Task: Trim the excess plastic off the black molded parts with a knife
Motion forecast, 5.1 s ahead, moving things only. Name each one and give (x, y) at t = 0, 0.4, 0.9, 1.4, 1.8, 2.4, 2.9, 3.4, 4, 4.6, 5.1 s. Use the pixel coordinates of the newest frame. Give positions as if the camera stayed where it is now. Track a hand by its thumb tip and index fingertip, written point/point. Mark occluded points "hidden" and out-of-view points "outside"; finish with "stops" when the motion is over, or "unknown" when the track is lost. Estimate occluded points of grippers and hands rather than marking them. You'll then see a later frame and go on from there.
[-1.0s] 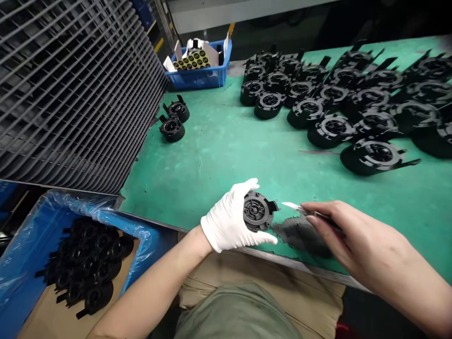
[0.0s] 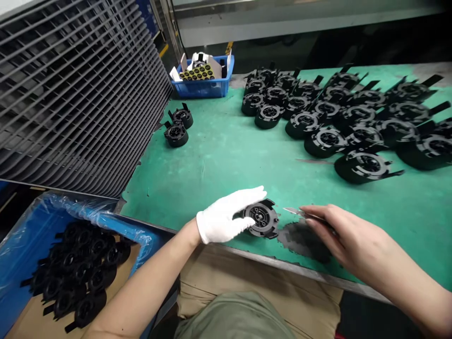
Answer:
round black molded plastic part: (261, 218) (253, 215) (259, 218) (259, 218) (259, 218) (262, 212) (263, 214) (263, 214) (270, 220) stops
slim metal trimming knife: (311, 217) (300, 210) (290, 212) (290, 213) (290, 210) (305, 228) (297, 226) (295, 216) (308, 222) (305, 222) (303, 220)
left hand: (258, 225)/(264, 196) (268, 234)/(251, 186) (274, 248)/(264, 192) (274, 250)/(265, 196) (275, 252)/(265, 196) (284, 247)/(259, 192) (285, 246)/(262, 199) (285, 244)/(263, 201) (279, 253)/(282, 193) stops
right hand: (308, 224)/(300, 215) (301, 215)/(284, 203) (303, 209)/(277, 205) (305, 212)/(276, 205) (304, 204)/(275, 205) (311, 236)/(295, 219) (317, 228)/(287, 217) (312, 223)/(283, 209) (307, 227)/(294, 214) (328, 226)/(289, 217) (318, 213)/(283, 215)

